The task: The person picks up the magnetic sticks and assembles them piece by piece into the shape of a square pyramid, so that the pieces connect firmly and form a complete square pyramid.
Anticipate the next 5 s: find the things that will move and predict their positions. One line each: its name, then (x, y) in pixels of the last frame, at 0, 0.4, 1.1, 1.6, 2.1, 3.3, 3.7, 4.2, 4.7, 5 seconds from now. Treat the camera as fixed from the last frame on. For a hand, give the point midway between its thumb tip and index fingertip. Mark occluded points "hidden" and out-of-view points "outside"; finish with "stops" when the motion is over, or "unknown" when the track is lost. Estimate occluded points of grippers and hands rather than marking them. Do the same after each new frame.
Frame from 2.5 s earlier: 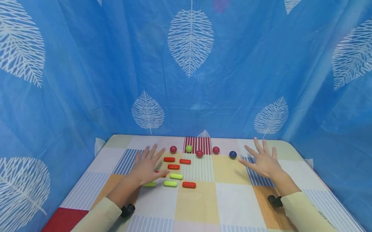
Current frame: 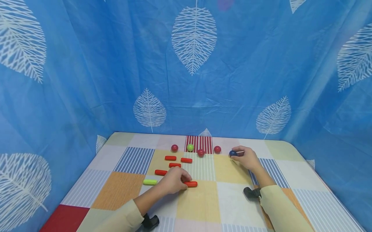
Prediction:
red magnetic stick: (191, 184) (191, 184) (199, 183) (206, 183) (212, 186) (216, 190) (220, 186) (219, 182) stops
blue magnetic ball: (232, 153) (234, 153) (234, 159) (232, 169) (227, 185) (228, 190) (231, 186) (230, 183) stops
left hand: (192, 186) (193, 186) (200, 186) (208, 186) (213, 189) (214, 181) (206, 158) (204, 152) stops
right hand: (233, 154) (235, 154) (234, 160) (233, 172) (229, 186) (229, 192) (231, 188) (231, 184) stops

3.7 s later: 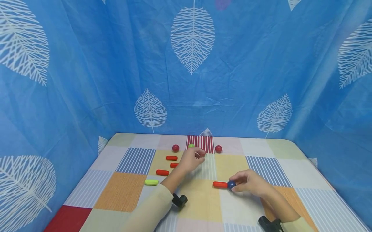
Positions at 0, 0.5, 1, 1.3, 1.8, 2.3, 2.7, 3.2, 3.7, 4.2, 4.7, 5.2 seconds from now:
red magnetic ball: (202, 152) (202, 152) (202, 152) (203, 153) (204, 155) (204, 154) (206, 160) (206, 174) (205, 181) stops
left hand: (206, 157) (205, 152) (205, 152) (205, 153) (207, 155) (206, 154) (208, 161) (210, 175) (209, 183) (209, 184) (203, 181) (184, 181)
right hand: (232, 187) (232, 183) (232, 183) (232, 183) (232, 183) (232, 183) (232, 183) (232, 183) (231, 185) (229, 186) (227, 183) (218, 184)

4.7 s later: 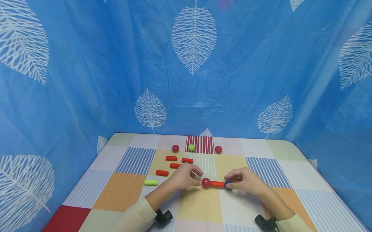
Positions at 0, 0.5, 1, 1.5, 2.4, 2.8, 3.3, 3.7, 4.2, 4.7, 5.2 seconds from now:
red magnetic stick: (217, 184) (217, 184) (223, 187) (226, 190) (226, 188) stops
blue magnetic ball: (228, 184) (227, 184) (234, 197) (232, 202) (230, 202) stops
red magnetic ball: (206, 183) (206, 183) (215, 179) (220, 179) (222, 178) stops
yellow-green magnetic stick: (172, 183) (172, 183) (174, 184) (177, 183) (196, 180) (202, 179) (208, 177) (212, 175) stops
left hand: (204, 182) (185, 182) (179, 186) (181, 187) (201, 182) (207, 182) (212, 180) (215, 179) (217, 179) (218, 179) (217, 160)
right hand: (227, 184) (219, 185) (222, 187) (224, 189) stops

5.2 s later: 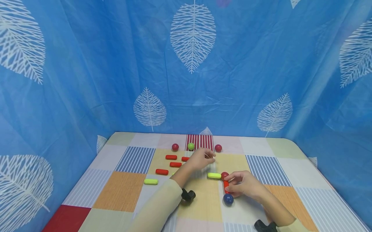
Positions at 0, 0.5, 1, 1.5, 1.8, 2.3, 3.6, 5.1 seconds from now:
red magnetic ball: (219, 148) (219, 148) (219, 148) (220, 151) (220, 152) (216, 152) (207, 165) (204, 175)
left hand: (217, 159) (218, 149) (221, 147) (222, 151) (222, 153) (220, 153) (211, 166) (207, 177)

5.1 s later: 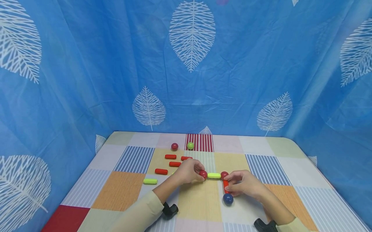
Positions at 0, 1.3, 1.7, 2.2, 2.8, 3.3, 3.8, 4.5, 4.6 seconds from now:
red magnetic stick: (226, 186) (226, 190) (220, 196) (216, 197) stops
blue magnetic ball: (228, 199) (222, 202) (210, 202) (203, 197) stops
red magnetic ball: (224, 175) (229, 181) (230, 189) (228, 196) (227, 200) stops
yellow-green magnetic stick: (214, 175) (218, 176) (220, 180) (224, 185) (224, 187) stops
red magnetic ball: (203, 175) (207, 172) (212, 172) (221, 175) stops
left hand: (206, 177) (214, 201) (215, 206) (208, 201) (207, 202) (196, 191) (175, 184) (155, 184) (154, 184)
right hand: (226, 187) (228, 181) (228, 190) (228, 199) (227, 202) (228, 189) (225, 178) stops

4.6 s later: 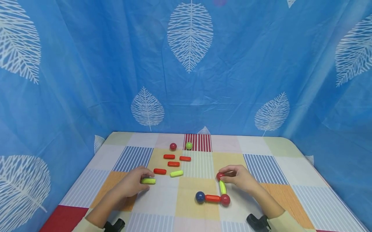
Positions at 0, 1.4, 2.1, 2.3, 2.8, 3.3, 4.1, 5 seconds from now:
yellow-green magnetic stick: (148, 181) (159, 182) (178, 176) (182, 175) (194, 175) (202, 175) (210, 176) (210, 176)
left hand: (153, 184) (162, 184) (181, 180) (186, 179) (198, 178) (206, 178) (213, 179) (211, 178)

